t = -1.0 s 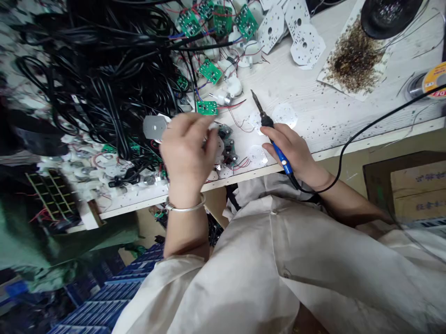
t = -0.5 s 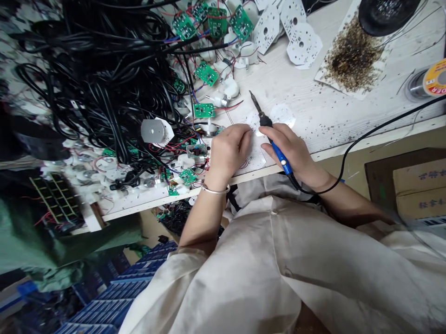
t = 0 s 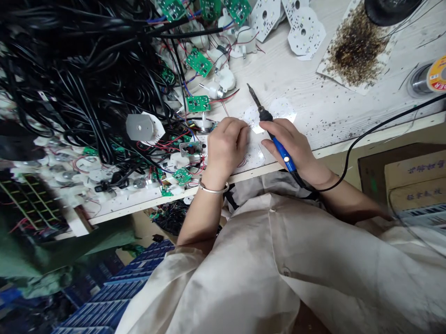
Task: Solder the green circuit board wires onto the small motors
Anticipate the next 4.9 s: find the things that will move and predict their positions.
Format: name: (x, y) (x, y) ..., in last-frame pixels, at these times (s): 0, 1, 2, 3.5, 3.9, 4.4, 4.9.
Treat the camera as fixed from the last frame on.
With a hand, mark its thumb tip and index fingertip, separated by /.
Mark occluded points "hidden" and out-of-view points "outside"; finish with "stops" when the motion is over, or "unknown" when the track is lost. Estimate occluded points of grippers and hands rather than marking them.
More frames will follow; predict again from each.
blue soldering iron: (272, 135) (315, 143) (273, 134) stops
green circuit board with wires: (199, 104) (199, 104) (199, 104) hidden hidden (203, 106) (221, 111)
small motor with white housing: (216, 91) (216, 91) (216, 91) (225, 90) (226, 84) (224, 80) (224, 80)
left hand: (247, 129)/(249, 130) (246, 130)/(251, 134) (247, 132)/(252, 135) (230, 107)/(225, 112) (234, 102)/(231, 107) (228, 125)/(228, 136) (247, 122)/(251, 126)
right hand: (263, 144)/(255, 126) (298, 125)/(284, 131) (264, 147)/(255, 127) (265, 143)/(256, 126) (265, 143)/(258, 124) (268, 140)/(260, 121) (266, 144)/(257, 125)

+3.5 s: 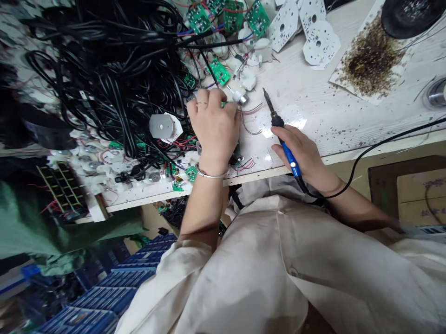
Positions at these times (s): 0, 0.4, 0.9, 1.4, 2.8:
blue soldering iron: (284, 139) (283, 138) (285, 138) (283, 138) (315, 147)
green circuit board with wires: hidden hidden (216, 108) (232, 114) (230, 114)
small motor with white housing: (238, 95) (239, 89) (238, 86) stops
left hand: (242, 111)/(237, 115) (245, 106)/(242, 111) (238, 128)/(238, 138) (257, 125)/(260, 130) (252, 128)/(252, 133)
right hand: (273, 147)/(265, 130) (273, 147)/(268, 128) (276, 144)/(270, 125) (274, 147)/(266, 129) (303, 132)/(291, 135)

